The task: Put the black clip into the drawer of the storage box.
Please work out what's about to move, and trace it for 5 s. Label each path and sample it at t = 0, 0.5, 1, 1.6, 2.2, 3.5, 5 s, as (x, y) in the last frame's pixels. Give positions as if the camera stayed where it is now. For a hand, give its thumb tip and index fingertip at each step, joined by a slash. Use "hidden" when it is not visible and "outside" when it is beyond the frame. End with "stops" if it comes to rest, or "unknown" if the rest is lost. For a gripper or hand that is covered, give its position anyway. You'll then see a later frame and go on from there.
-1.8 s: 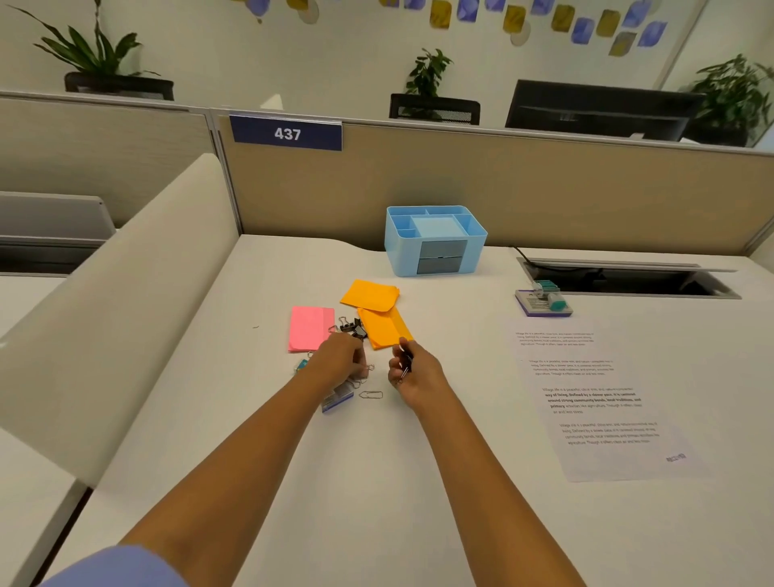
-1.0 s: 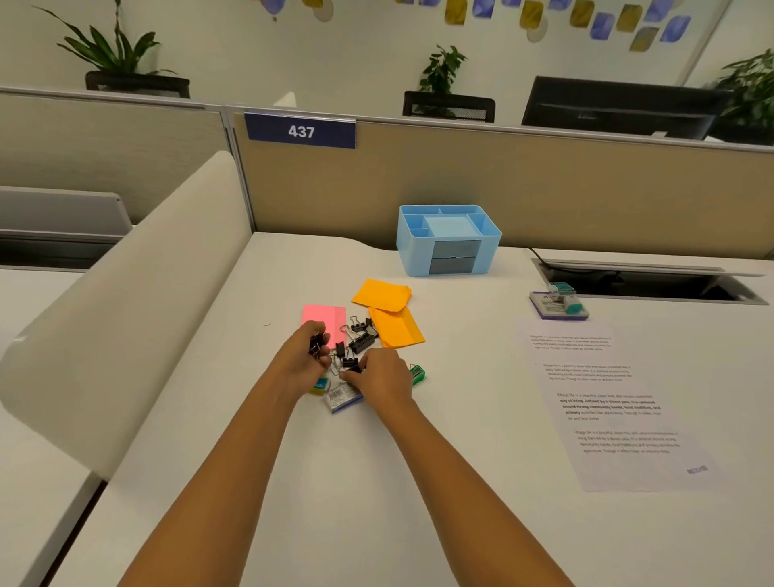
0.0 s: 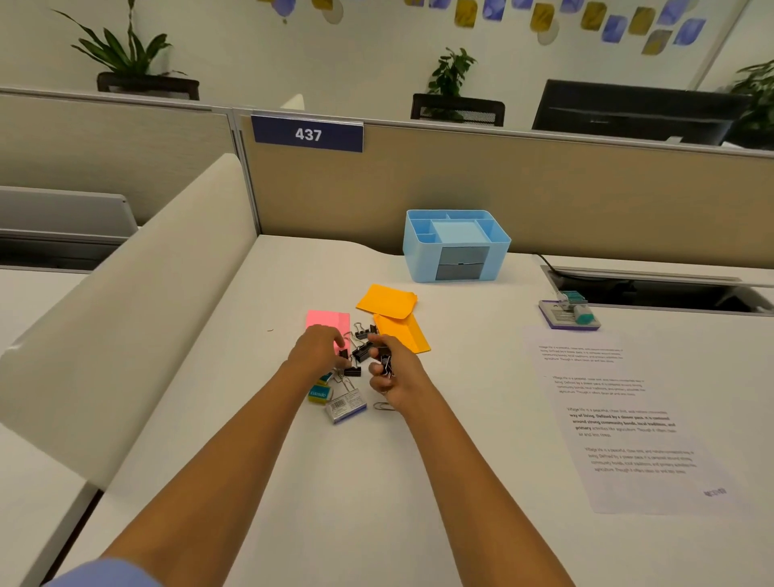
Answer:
bunch of black binder clips: (385, 361) (359, 349) (333, 337) (379, 333) (386, 310) (391, 295) hidden
translucent grey drawer: (463, 255) (463, 255) (463, 255) (463, 255) (463, 255) (463, 248) (480, 250)
left hand: (350, 363)/(341, 344) (346, 361)/(338, 351) (338, 323)/(342, 331) (364, 316)/(368, 311) unknown
right hand: (377, 343)/(366, 341) (347, 359)/(372, 354) (362, 342)/(362, 352) (397, 314)/(386, 308) (396, 291)/(380, 272) (463, 257)/(462, 265) (458, 271)/(467, 244)

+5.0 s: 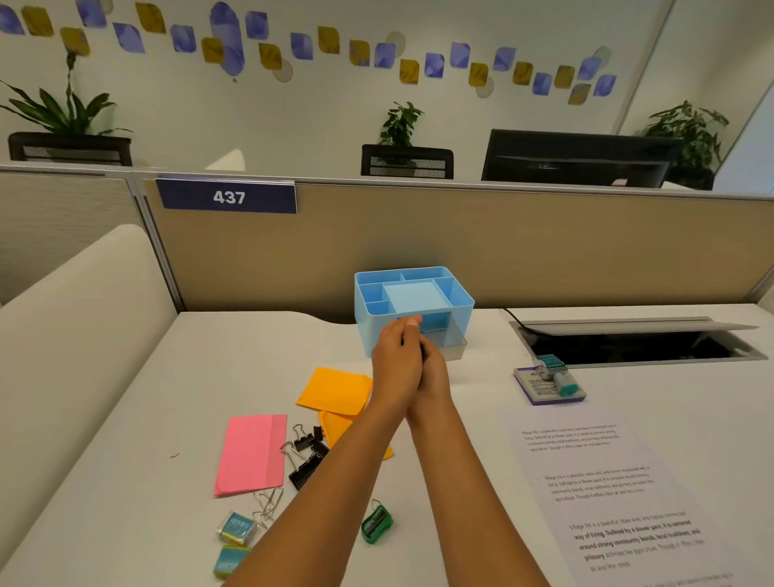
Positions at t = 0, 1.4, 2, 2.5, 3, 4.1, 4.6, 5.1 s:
bunch of black binder clips: (307, 456) hidden hidden hidden hidden (311, 464) (309, 484) (330, 480)
translucent grey drawer: (446, 346) (446, 346) (446, 346) (426, 349) (422, 343) (429, 345) stops
left hand: (411, 317)/(415, 311) (398, 325)/(395, 306) (397, 326)/(396, 308) (399, 327)/(396, 306) (397, 329)/(396, 307) (296, 436)/(312, 417) (304, 455)/(306, 444) (289, 417)/(292, 413)
right hand: (416, 350)/(424, 317) (427, 311)/(447, 312) (455, 344)/(476, 342) (435, 342)/(465, 350) (438, 342)/(463, 341) (332, 457)/(325, 432) (306, 495)/(310, 456) (335, 468)/(336, 444)

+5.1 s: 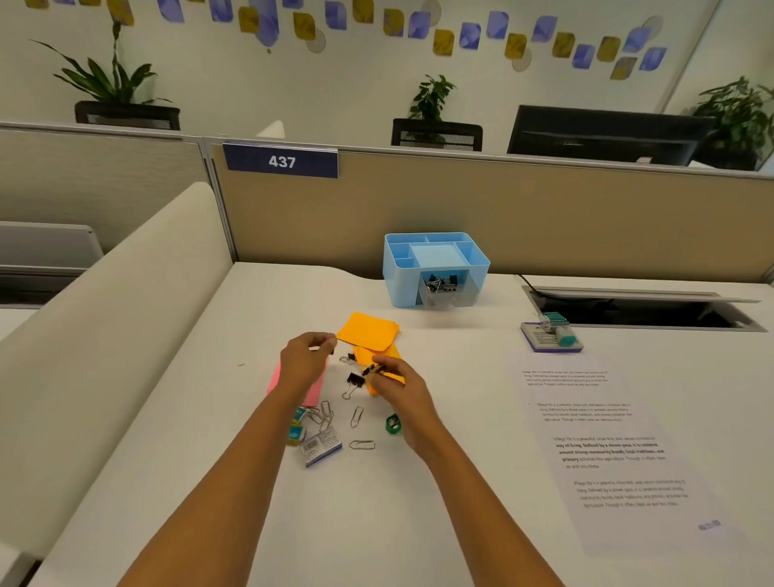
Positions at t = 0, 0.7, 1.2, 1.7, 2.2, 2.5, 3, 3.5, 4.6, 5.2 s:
bunch of black binder clips: (366, 374) (355, 373) (355, 371) (390, 370) (407, 352) (422, 325) (445, 284) (452, 267) (437, 284) hidden
translucent grey drawer: (449, 295) (449, 295) (449, 295) (449, 295) (449, 295) (449, 295) (449, 295) (449, 295) (438, 293) (431, 278)
left hand: (332, 339)/(334, 337) (352, 359)/(349, 355) (356, 352)/(359, 345) (348, 333)/(353, 343) (394, 333)/(400, 327) (407, 316)/(392, 307) (385, 316)/(382, 303) (381, 338)/(374, 326) stops
right hand: (368, 374)/(369, 358) (357, 365)/(365, 365) (348, 371)/(356, 354) (390, 347)/(380, 352) (414, 343)/(407, 330) (381, 349)/(380, 306) (452, 273)/(447, 270) (447, 272)/(457, 260) (439, 299)/(433, 257) (435, 276)/(434, 257)

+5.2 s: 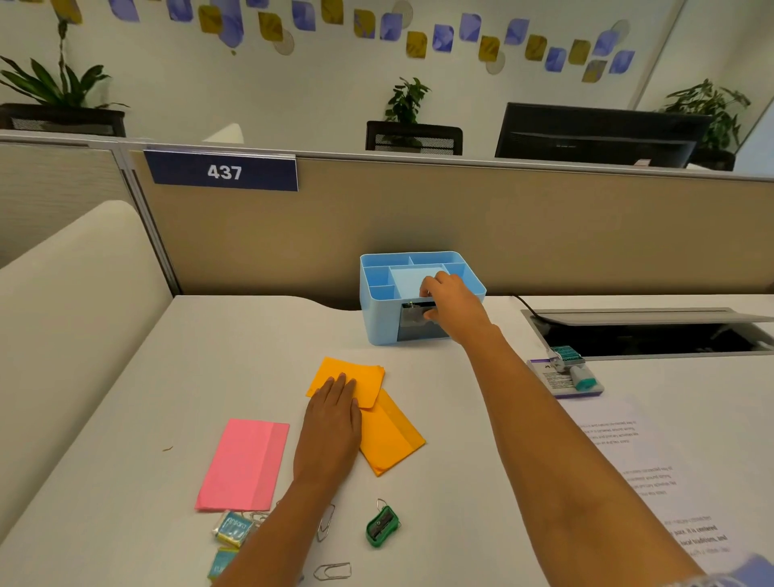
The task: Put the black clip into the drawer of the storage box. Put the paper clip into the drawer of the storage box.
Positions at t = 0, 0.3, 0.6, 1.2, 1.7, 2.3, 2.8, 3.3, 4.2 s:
bunch of silver paper clips: (328, 535) (328, 535) (328, 535) (328, 535) (328, 535) (328, 535) (328, 535) (328, 535) (288, 494)
green pencil sharpener: (382, 526) (382, 526) (382, 526) (382, 526) (382, 526) (403, 518) (427, 499) (445, 503) (445, 503)
left hand: (355, 401)/(350, 374) (356, 402)/(350, 374) (355, 401)/(351, 374) (356, 400)/(351, 376) (338, 475)/(337, 448) (309, 517)/(320, 493) (306, 507)/(323, 496) (317, 495)/(308, 494) (301, 487)/(299, 474)
right hand: (422, 309)/(421, 285) (418, 305)/(422, 283) (418, 303)/(424, 280) (428, 308)/(427, 282) (383, 424)/(374, 414) (411, 528)/(403, 497) (432, 513)/(428, 480) (387, 503)/(383, 471) (384, 497)/(378, 483)

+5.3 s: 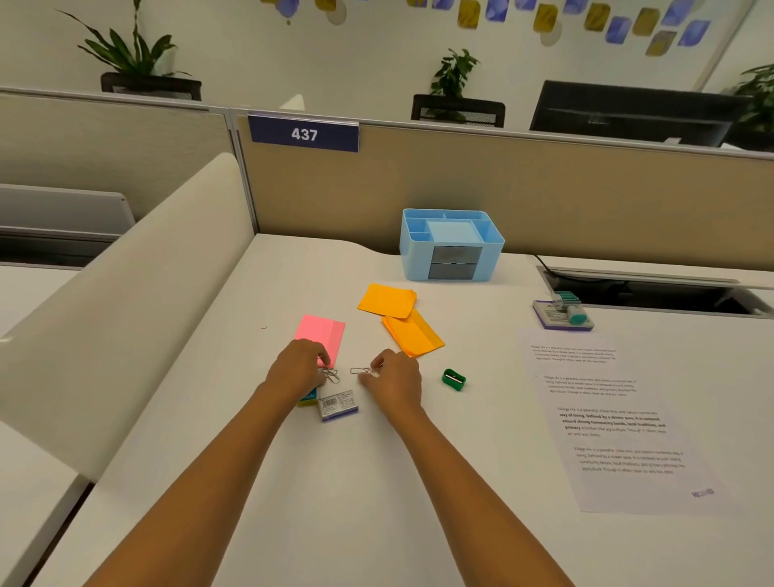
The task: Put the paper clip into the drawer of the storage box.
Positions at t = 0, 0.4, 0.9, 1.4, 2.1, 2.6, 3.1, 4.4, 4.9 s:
bunch of silver paper clips: (330, 374) (346, 372) (391, 366) (339, 374) (384, 341) (387, 360) hidden hidden hidden
left hand: (322, 373)/(325, 358) (330, 369)/(327, 362) (335, 338)/(334, 347) (320, 335)/(334, 337) (339, 373)/(333, 360) (373, 346)/(384, 356) (395, 334)/(415, 323) (440, 246)/(441, 226) (439, 253)/(442, 233)
right hand: (366, 368)/(375, 359) (371, 375)/(377, 369) (392, 354)/(387, 346) (355, 370)/(368, 362) (380, 344)/(382, 341) (398, 344)/(388, 343) unknown

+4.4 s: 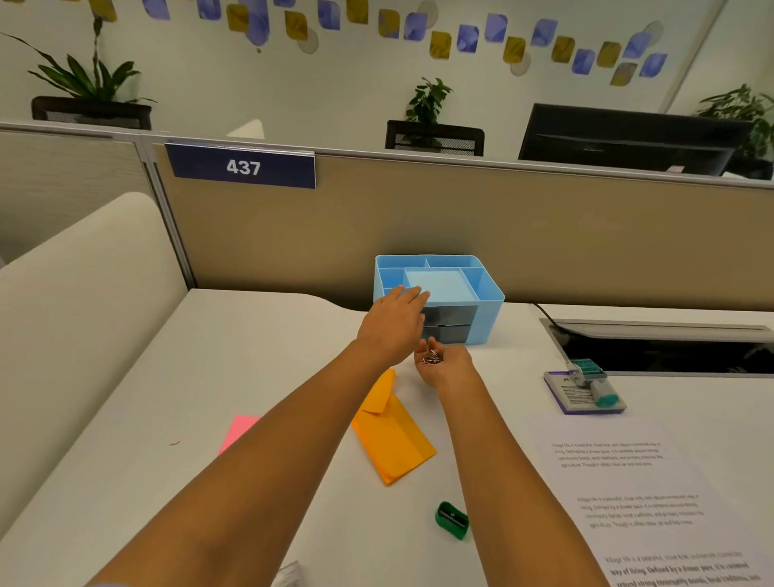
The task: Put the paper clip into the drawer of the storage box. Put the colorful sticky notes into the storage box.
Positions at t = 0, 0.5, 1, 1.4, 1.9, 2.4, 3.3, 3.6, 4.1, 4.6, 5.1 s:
pink sticky note pad: (239, 432) (239, 432) (239, 432) (239, 432) (239, 432) (247, 464) (285, 450) (310, 427) (298, 383) (301, 372) (303, 362)
orange sticky note pad: (394, 438) (394, 438) (394, 438) (394, 438) (394, 438) (382, 441) (411, 424) (350, 431) (321, 435) (318, 391) (318, 400)
orange sticky note pad: (380, 392) (380, 392) (380, 392) (380, 392) (380, 392) (380, 392) (380, 392) (380, 392) (380, 392) (362, 383) (359, 382)
left hand: (424, 311)/(425, 283) (423, 319)/(425, 290) (421, 321)/(425, 291) (419, 324)/(425, 289) (402, 319)/(402, 285) (262, 432)/(269, 394) (265, 457)/(251, 431) (320, 438)/(316, 423) (306, 417)/(293, 408) (299, 377)/(283, 371) (300, 389)/(283, 380)

